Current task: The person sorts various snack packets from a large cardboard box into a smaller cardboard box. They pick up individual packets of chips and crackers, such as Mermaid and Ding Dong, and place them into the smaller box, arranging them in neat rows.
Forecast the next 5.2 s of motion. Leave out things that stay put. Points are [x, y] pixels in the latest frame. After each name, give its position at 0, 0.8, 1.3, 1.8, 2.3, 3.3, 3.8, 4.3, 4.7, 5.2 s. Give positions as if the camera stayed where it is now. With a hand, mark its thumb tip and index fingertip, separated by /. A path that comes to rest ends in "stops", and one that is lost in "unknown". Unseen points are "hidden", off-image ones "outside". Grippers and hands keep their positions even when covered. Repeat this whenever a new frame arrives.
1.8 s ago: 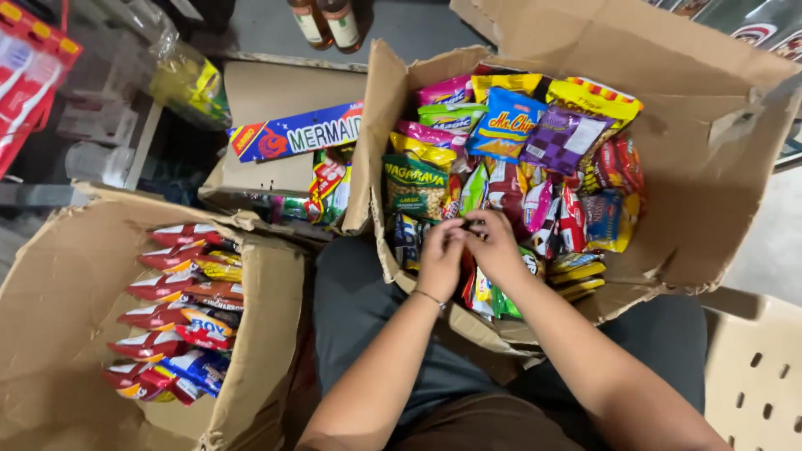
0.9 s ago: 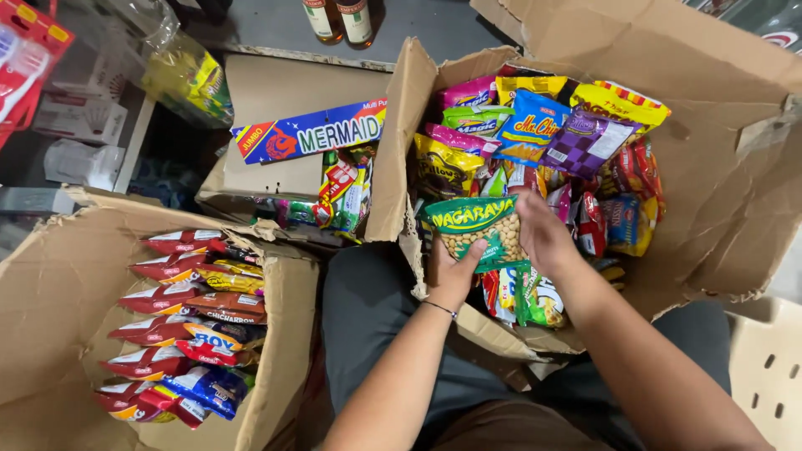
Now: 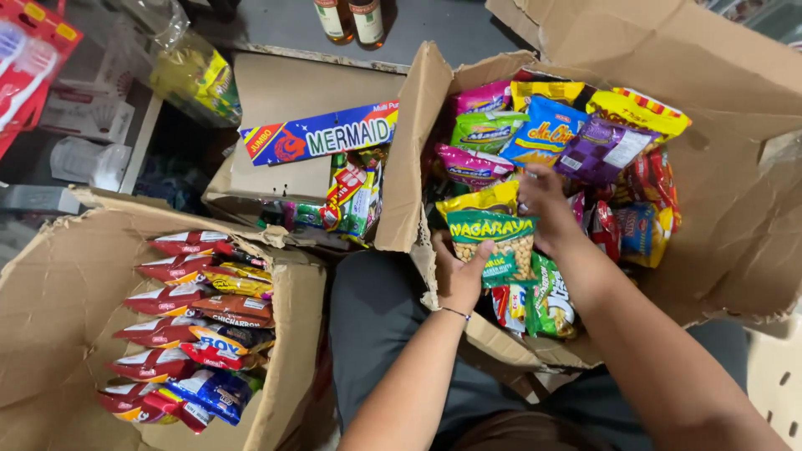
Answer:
green Nagaraya nut packet: [493, 246] [569, 338] [165, 352] [275, 348] [290, 326] [297, 314] [301, 309] [304, 302] stops
yellow Pillows packet: [479, 200] [573, 284] [115, 314] [243, 334] [253, 327] [284, 309] [292, 299] [299, 289] stops
pink Magic chips packet: [474, 165] [533, 246] [73, 280] [216, 331] [217, 322] [265, 292] [254, 301] [241, 299] stops
green Mang Juan chicharron packet: [551, 298] [551, 298] [551, 298] [551, 298] [551, 298] [551, 298] [551, 298] [551, 298] [547, 289] [542, 275]
left hand: [490, 244]/[457, 230] [555, 340]/[506, 259] [170, 346]/[89, 316] [272, 344]/[236, 340] [288, 318]/[254, 323] [324, 290]/[297, 300] [286, 295]/[280, 293] [289, 320]/[277, 328] [397, 322]/[391, 296] [490, 281]/[485, 258]

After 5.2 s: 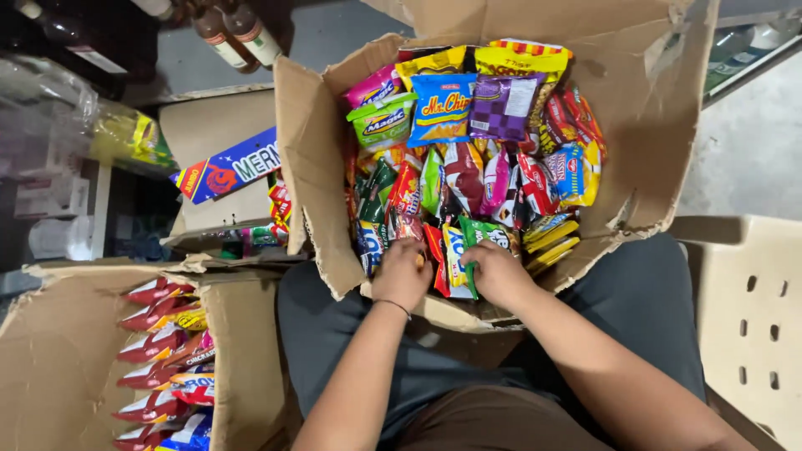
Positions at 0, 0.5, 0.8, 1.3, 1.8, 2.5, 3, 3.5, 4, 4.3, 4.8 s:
green Mang Juan chicharron packet: [486, 244] [488, 258] [492, 259] [448, 249] [400, 221] [417, 210] [413, 221] [31, 417] [216, 407] [256, 404] [237, 404]
Boy Bawang cornick packet: [456, 261] [456, 261] [456, 261] [456, 261] [463, 260] [460, 247] [453, 246] [124, 405] [252, 437] [282, 406] [255, 416]
left hand: [431, 263]/[423, 242] [436, 261]/[429, 250] [435, 259]/[432, 250] [448, 272]/[426, 232] [401, 241]/[389, 219] [418, 247]/[398, 226] [452, 301]/[386, 225] outside/[23, 432] [281, 439]/[256, 426] [307, 392]/[283, 386] outside
right hand: [479, 271]/[464, 262] [497, 242]/[477, 201] [487, 255]/[473, 213] [467, 242]/[463, 222] [469, 275]/[468, 225] [461, 223]/[464, 215] [470, 217]/[470, 182] [169, 423]/[25, 373] [236, 436]/[214, 447] [243, 409]/[249, 403] [177, 426]/[138, 439]

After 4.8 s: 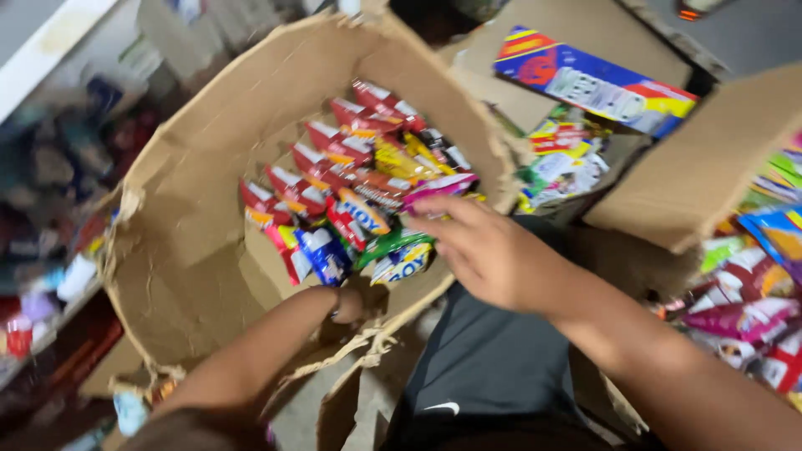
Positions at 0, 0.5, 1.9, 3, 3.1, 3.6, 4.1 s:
red Rinbee cheese sticks packet: [698, 337] [698, 337] [714, 304] [743, 344] [747, 352] [710, 398] [344, 328]
blue Mr. Chips packet: [777, 238] [777, 238] outside [754, 292] [765, 302] [686, 314] [330, 316]
left hand: [371, 314]/[371, 304] [699, 398]/[688, 342] [700, 283]/[701, 264] [775, 346]/[766, 304] [786, 348]/[777, 300] [644, 391]/[655, 255] [328, 341]/[303, 292]
right hand: [448, 252]/[415, 228] [777, 403]/[785, 399] outside outside outside [742, 422]/[794, 309] [354, 298]/[327, 290]

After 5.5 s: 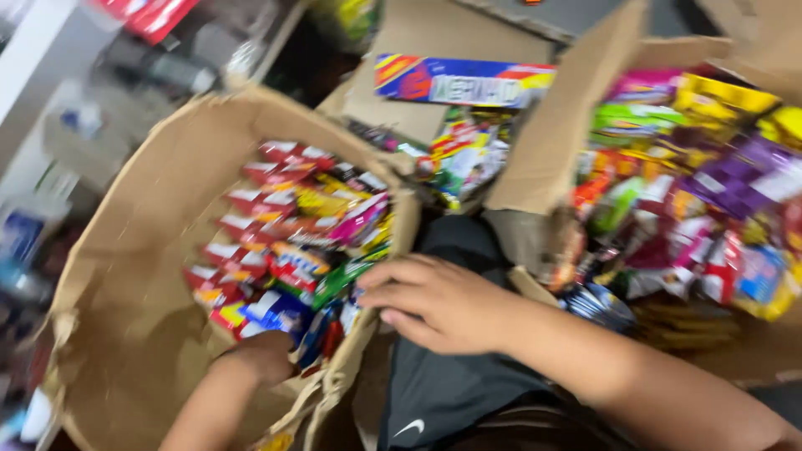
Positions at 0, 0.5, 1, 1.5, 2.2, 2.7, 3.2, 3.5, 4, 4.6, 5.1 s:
purple Pillows packet: [746, 178] [746, 178] [747, 166] [668, 171] [656, 173] [628, 187] [609, 185] [599, 187] hidden hidden hidden
yellow Nagaraya nut packet: [782, 128] [782, 128] [782, 128] [782, 128] outside [677, 198] [661, 185] [647, 173] [665, 194] [673, 232] [673, 264]
Oishi prawn crackers packet: hidden hidden hidden hidden hidden [788, 169] [788, 169] outside [753, 243] [759, 243] [725, 228]
left hand: [308, 353]/[308, 316] [695, 288]/[701, 248] [641, 238]/[649, 218] [670, 215]/[649, 167] [641, 200]/[628, 166] [660, 205]/[638, 165] [655, 194]/[619, 163] [645, 188]/[615, 162] [668, 209]/[640, 188] [699, 239]/[694, 234] [683, 231]/[692, 218]
right hand: [392, 315]/[366, 300] [684, 246]/[699, 222] [760, 173]/[800, 150] [700, 183]/[702, 174] outside [750, 167]/[750, 164] [710, 215]/[740, 185] outside [792, 186]/[777, 187] outside/[789, 201] [745, 229]/[727, 200]

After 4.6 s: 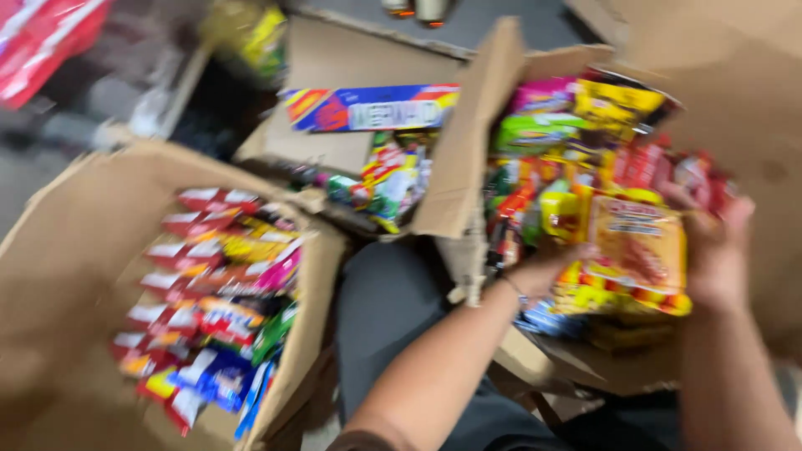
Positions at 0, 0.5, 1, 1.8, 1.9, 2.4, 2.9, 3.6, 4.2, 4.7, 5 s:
purple Pillows packet: hidden hidden hidden outside outside [160, 424] [167, 386] stops
yellow Nagaraya nut packet: [574, 244] [571, 279] [107, 315] outside outside [154, 444] [163, 421] stops
Oishi prawn crackers packet: [635, 251] [601, 240] [160, 376] outside outside outside [215, 423] [143, 409] stops
black and red Piattos packet: hidden hidden hidden hidden hidden hidden hidden hidden [511, 262] [525, 250] [523, 249]
left hand: [593, 250]/[595, 243] [563, 250]/[579, 233] outside/[184, 389] outside/[97, 446] outside/[110, 445] [106, 411]/[151, 411] [169, 398]/[185, 397] [373, 359]/[378, 310] [527, 304]/[529, 297] [544, 319]/[537, 260] [518, 276]/[507, 230]
right hand: [700, 221]/[662, 206] [625, 238]/[611, 210] [209, 367]/[196, 303] outside outside [185, 450]/[166, 404] [169, 440]/[180, 407] [373, 348]/[361, 326] [562, 310]/[571, 275] [560, 290]/[570, 277] [575, 252]/[588, 227]

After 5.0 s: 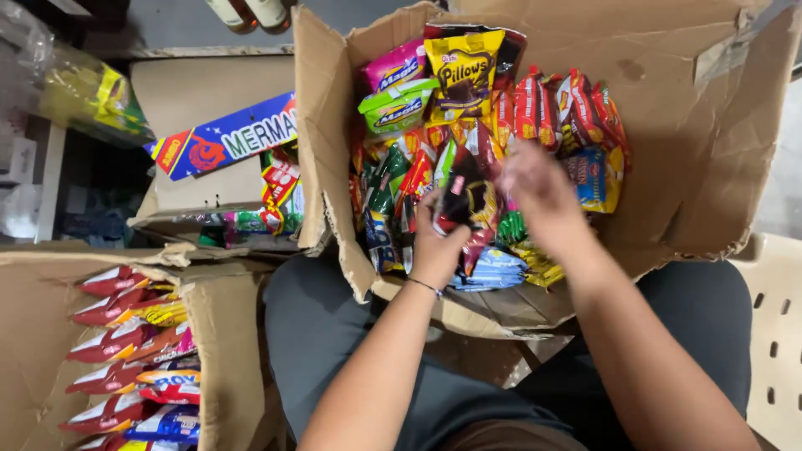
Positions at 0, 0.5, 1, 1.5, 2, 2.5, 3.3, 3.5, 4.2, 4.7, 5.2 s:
black and red Piattos packet: [465, 200] [459, 202] [430, 197] [439, 178] [476, 152] [149, 268] outside outside hidden hidden hidden
red Chippy packet: [550, 173] [549, 155] [466, 215] [482, 209] [522, 190] [220, 338] outside outside hidden hidden hidden
left hand: [469, 227]/[444, 188] [409, 205]/[429, 184] [414, 203]/[429, 186] [470, 223]/[424, 195] [487, 256]/[428, 208] outside outside outside outside [368, 422]/[378, 401] [438, 222]/[440, 213]
right hand: [509, 185]/[513, 157] [577, 163]/[572, 145] [507, 243]/[472, 234] [532, 214]/[523, 202] [538, 201]/[526, 160] [228, 384]/[207, 303] outside outside [250, 448]/[228, 437] [422, 318]/[412, 308] [464, 223]/[442, 199]

